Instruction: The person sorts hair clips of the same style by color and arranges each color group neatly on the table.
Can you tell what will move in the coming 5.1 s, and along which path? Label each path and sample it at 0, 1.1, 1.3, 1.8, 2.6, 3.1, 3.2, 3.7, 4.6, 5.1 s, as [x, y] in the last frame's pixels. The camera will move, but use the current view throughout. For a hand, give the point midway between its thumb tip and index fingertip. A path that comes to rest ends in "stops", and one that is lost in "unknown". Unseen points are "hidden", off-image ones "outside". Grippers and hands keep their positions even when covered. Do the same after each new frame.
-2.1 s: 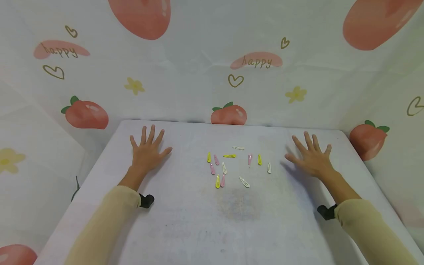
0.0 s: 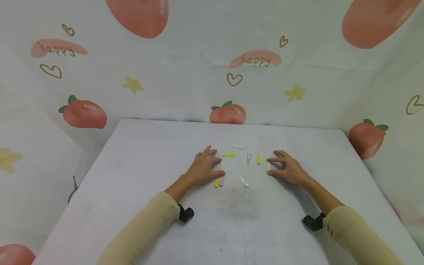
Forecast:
white hair clip: [223, 167] [219, 165] [209, 163] [183, 161] [178, 161] stops
left hand: [221, 168] [218, 167] [208, 164] [181, 163] [175, 163] [193, 164] [205, 169] [238, 187] [244, 184] [237, 183]

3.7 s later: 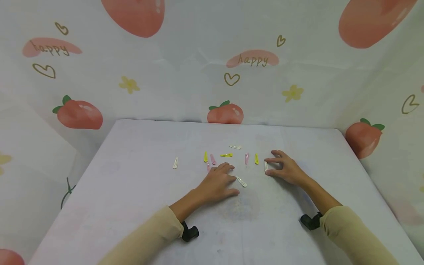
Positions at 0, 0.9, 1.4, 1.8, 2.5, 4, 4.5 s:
white hair clip: [242, 182] [243, 182] [236, 182] [198, 165] [181, 163] stops
left hand: [236, 188] [242, 184] [235, 183] [198, 167] [179, 164] [188, 160] [224, 156]

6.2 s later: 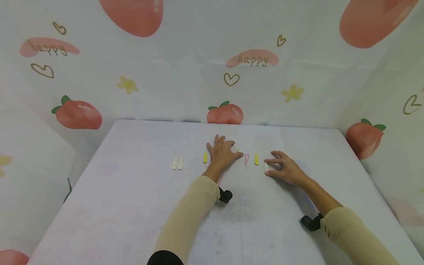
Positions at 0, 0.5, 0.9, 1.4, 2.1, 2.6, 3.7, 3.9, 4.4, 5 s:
white hair clip: [236, 148] [234, 148] [218, 147] [194, 157] [187, 164] stops
white hair clip: [266, 168] [266, 168] [266, 168] [266, 168] [266, 168] [255, 163] [193, 164] stops
left hand: [236, 148] [232, 148] [217, 148] [192, 158] [185, 165] stops

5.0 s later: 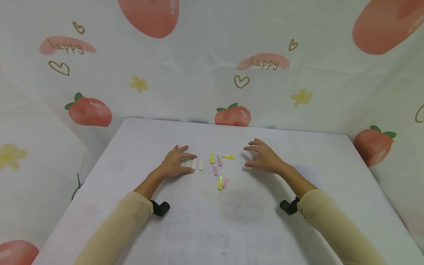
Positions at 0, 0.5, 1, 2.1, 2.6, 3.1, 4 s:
yellow hair clip: [212, 159] [212, 159] [212, 159] [212, 159] [212, 159] [211, 157] [180, 178]
left hand: [192, 165] [192, 165] [193, 164] [195, 161] [209, 158] [209, 158] [177, 180]
right hand: [243, 158] [262, 163] stops

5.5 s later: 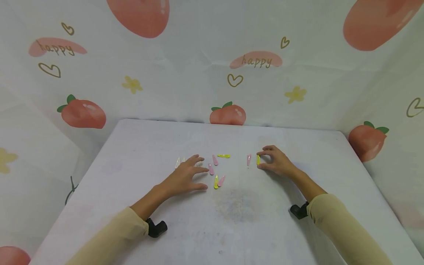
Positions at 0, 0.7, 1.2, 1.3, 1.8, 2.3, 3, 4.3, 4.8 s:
yellow hair clip: [216, 183] [216, 182] [197, 177] [191, 176] [181, 179] [182, 179] hidden hidden [181, 180]
yellow hair clip: [224, 156] [224, 156] [224, 156] [224, 156] [224, 156] [224, 156] [224, 156] [224, 157] [204, 164]
left hand: [205, 181] [215, 185] [195, 180] [189, 179] [179, 181] [181, 181] [216, 170] [222, 158] [202, 166]

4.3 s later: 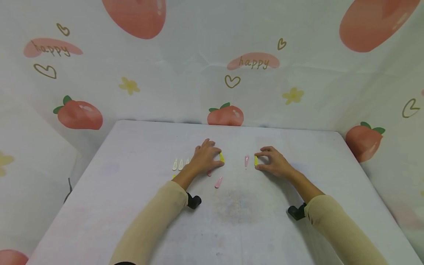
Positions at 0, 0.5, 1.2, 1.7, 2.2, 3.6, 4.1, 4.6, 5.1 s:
yellow hair clip: [222, 158] [201, 165] [186, 180] stops
yellow hair clip: [256, 160] [256, 160] [256, 161] [240, 158] [202, 176] [194, 181] stops
left hand: [220, 158] [199, 167] [184, 182] stops

